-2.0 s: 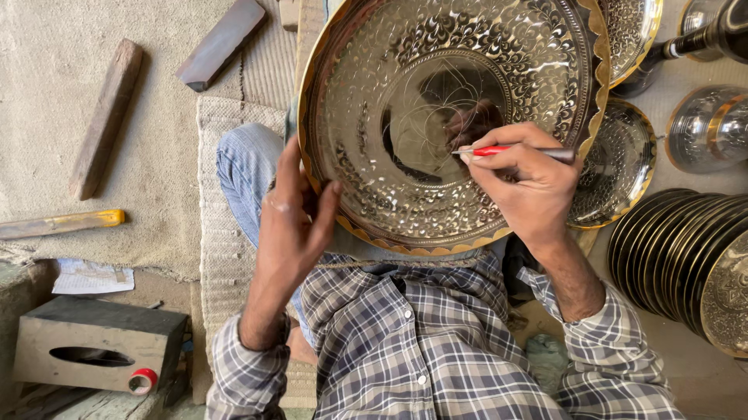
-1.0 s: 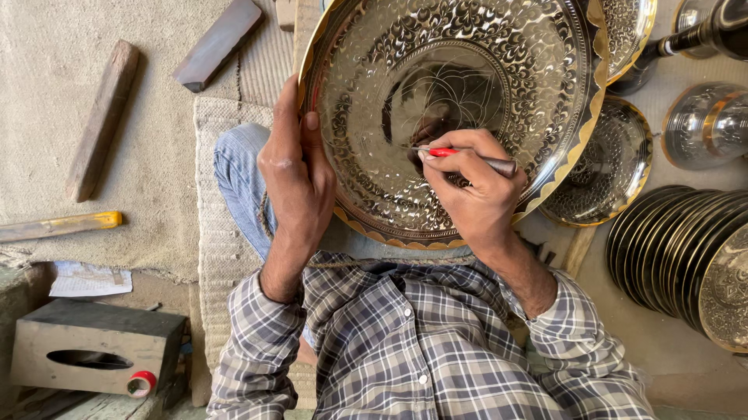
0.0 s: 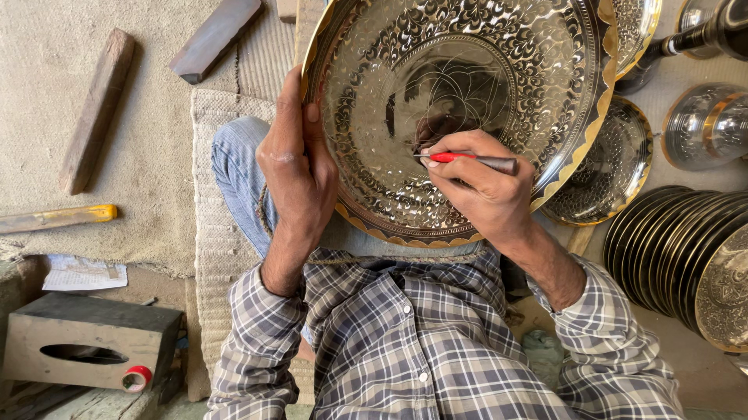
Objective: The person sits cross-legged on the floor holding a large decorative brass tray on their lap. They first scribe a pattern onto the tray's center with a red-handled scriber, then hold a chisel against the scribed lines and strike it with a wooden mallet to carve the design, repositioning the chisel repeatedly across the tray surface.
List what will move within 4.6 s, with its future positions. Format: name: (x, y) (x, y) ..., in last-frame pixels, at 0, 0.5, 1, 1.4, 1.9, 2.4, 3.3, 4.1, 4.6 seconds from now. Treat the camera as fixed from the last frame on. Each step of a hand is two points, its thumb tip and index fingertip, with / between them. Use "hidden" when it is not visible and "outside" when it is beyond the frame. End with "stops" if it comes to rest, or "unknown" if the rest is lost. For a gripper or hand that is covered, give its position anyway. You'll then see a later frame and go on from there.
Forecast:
red-handled metal engraving tool: (467, 160) (471, 166) (478, 160) (524, 165) (507, 171) (482, 145) (481, 146) (480, 155) (507, 139)
left hand: (310, 108)/(296, 68) (310, 108)/(296, 69) (309, 107)/(296, 66) (311, 49)/(300, 9) (317, 142)/(281, 103) (312, 92)/(291, 46) (306, 110)/(290, 73) (306, 110)/(290, 68) (313, 78)/(300, 32)
right hand: (426, 168)/(438, 170) (434, 185)/(443, 181) (445, 184)/(452, 181) (474, 171)/(486, 170) (462, 169)/(474, 175) (437, 142)/(448, 147) (436, 146)/(448, 152) (439, 165)/(453, 167) (457, 151)/(467, 154)

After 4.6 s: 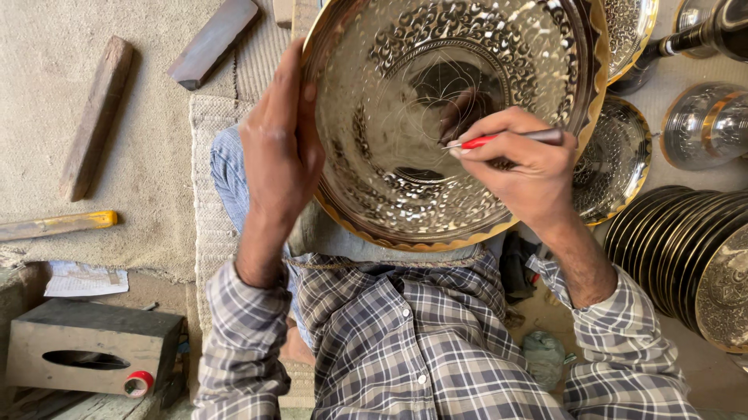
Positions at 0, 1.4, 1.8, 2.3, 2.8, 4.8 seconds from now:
large engraved brass tray: (451, 103) (411, 108) (417, 107) (417, 107) (417, 107) (418, 90)
red-handled metal engraving tool: (505, 140) (561, 247) (488, 262) (503, 346) (597, 218) (621, 135)
twisted rope: (380, 264) (380, 264) (381, 263) (400, 317) (394, 166) outside
left hand: (310, 82)/(297, 37) (274, 156)/(250, 123) (276, 217)/(264, 199) (357, 271)/(343, 258) (222, 213)/(226, 219) outside
right hand: (455, 153)/(465, 156) (534, 234)/(523, 237) (457, 264)/(458, 252) (448, 333)/(442, 323) (556, 194)/(558, 194) (591, 119)/(683, 63)

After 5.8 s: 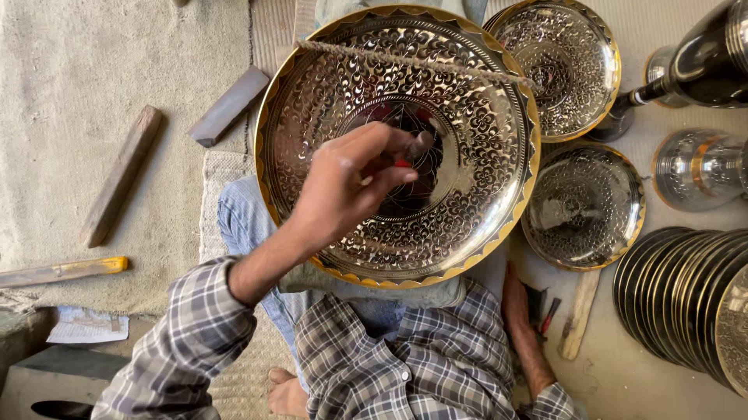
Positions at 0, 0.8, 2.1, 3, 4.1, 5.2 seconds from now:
red-handled metal engraving tool: (410, 155) (454, 200) (462, 220) (384, 180) (453, 191) (478, 225)
dark wooden mallet: hidden (622, 273) (579, 261) (540, 143) (553, 186) (560, 254)
left hand: (414, 174)/(411, 150) (448, 212)/(484, 183) (444, 231)/(496, 214) (406, 189)/(373, 161) (439, 195)/(464, 172) (455, 231)/(511, 213)
right hand: (504, 249)/(502, 233) (527, 318)/(571, 268) (534, 288)/(566, 264) (586, 204)/(587, 139) (584, 245)/(598, 164) (558, 287)/(615, 261)

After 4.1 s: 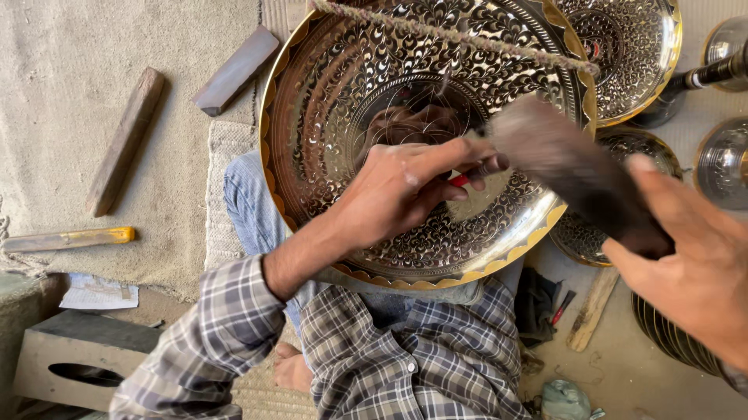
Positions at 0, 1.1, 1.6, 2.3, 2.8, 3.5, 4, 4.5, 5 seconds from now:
red-handled metal engraving tool: (472, 175) (495, 213) (483, 184) (401, 172) (449, 163) (494, 212) (509, 209) (506, 217) (494, 183)
dark wooden mallet: (581, 175) (578, 244) (667, 185) (624, 91) (571, 134) (575, 231) (605, 258) (655, 267) (623, 203)
left hand: (456, 178)/(485, 156) (470, 217)/(533, 203) (460, 195)/(503, 164) (425, 178)/(396, 155) (450, 179)/(450, 140) (472, 211)/(535, 200) (487, 226)/(551, 200) (481, 225)/(544, 212) (469, 192)/(506, 156)
right hand: (606, 239)/(636, 154) (570, 277)/(637, 257) (589, 248)/(659, 188) (628, 171)/(591, 75) (652, 192)/(616, 102) (567, 264)/(627, 226) (551, 288)/(632, 260) (571, 280)/(679, 268) (601, 252)/(637, 190)

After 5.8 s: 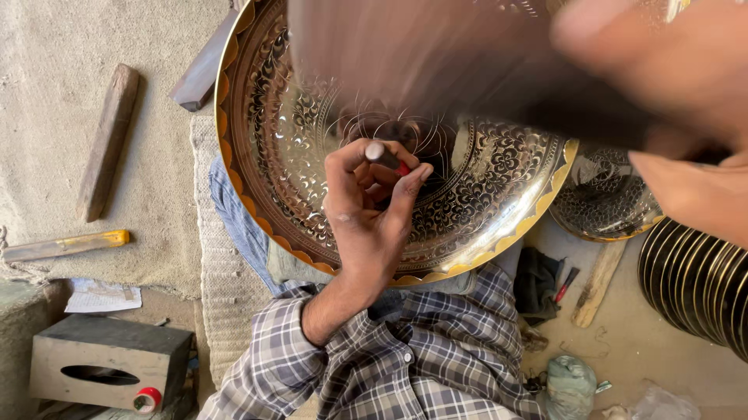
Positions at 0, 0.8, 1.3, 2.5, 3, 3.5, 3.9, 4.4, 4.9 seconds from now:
red-handled metal engraving tool: (392, 162) (471, 164) (497, 201) (505, 184) (471, 151) (406, 153) (440, 149) (500, 166) (382, 134)
dark wooden mallet: (503, 70) (582, 152) (674, 242) (596, 210) (641, 126) (665, 64) (562, 80) (708, 133) (676, 201)
left hand: (418, 168)/(383, 149) (465, 167)/(493, 134) (464, 197)/(534, 187) (485, 194)/(541, 170) (452, 163)/(472, 126) (433, 163)/(400, 138) (447, 165)/(436, 133) (480, 185)/(512, 141) (401, 149)/(383, 103)
right hand: (643, 141)/(571, 72) (640, 212)/(641, 136) (579, 257)/(685, 235) (582, 251)/(679, 215) (637, 211)/(643, 139) (630, 154)/(624, 76) (608, 140)/(591, 83) (649, 225)/(664, 194) (603, 260)/(631, 202)

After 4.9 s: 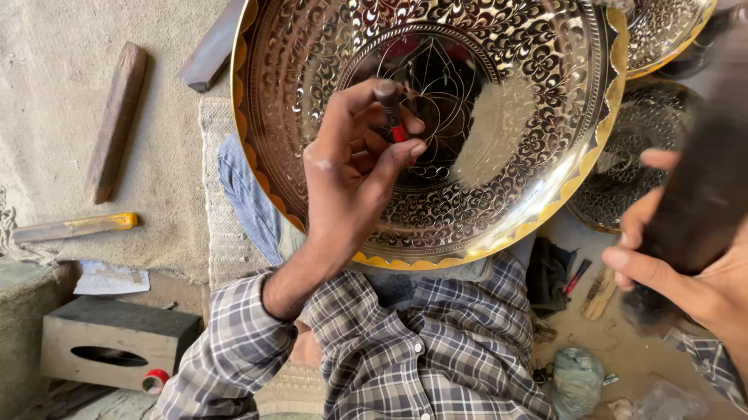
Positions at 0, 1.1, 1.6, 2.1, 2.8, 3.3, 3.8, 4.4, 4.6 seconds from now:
red-handled metal engraving tool: (394, 119) (473, 141) (489, 190) (453, 132) (407, 137) (386, 155) (442, 135) (459, 147) (477, 160)
dark wooden mallet: (695, 192) (632, 127) (570, 224) (606, 169) (617, 52) (496, 102) (667, 137) (708, 167) (661, 159)
left hand: (413, 135)/(396, 86) (460, 154)/(489, 118) (470, 198)/(533, 179) (447, 148)/(464, 97) (418, 147)/(403, 113) (404, 157)/(376, 145) (446, 145)/(448, 107) (450, 170)/(475, 130) (462, 178)/(500, 141)
right hand: (616, 253)/(647, 193) (614, 206)/(648, 158) (557, 265)/(650, 238) (603, 228)/(663, 191) (669, 138)/(626, 53) (640, 129)/(531, 79) (622, 240)/(631, 142) (641, 233)/(679, 202) (594, 239)/(635, 194)

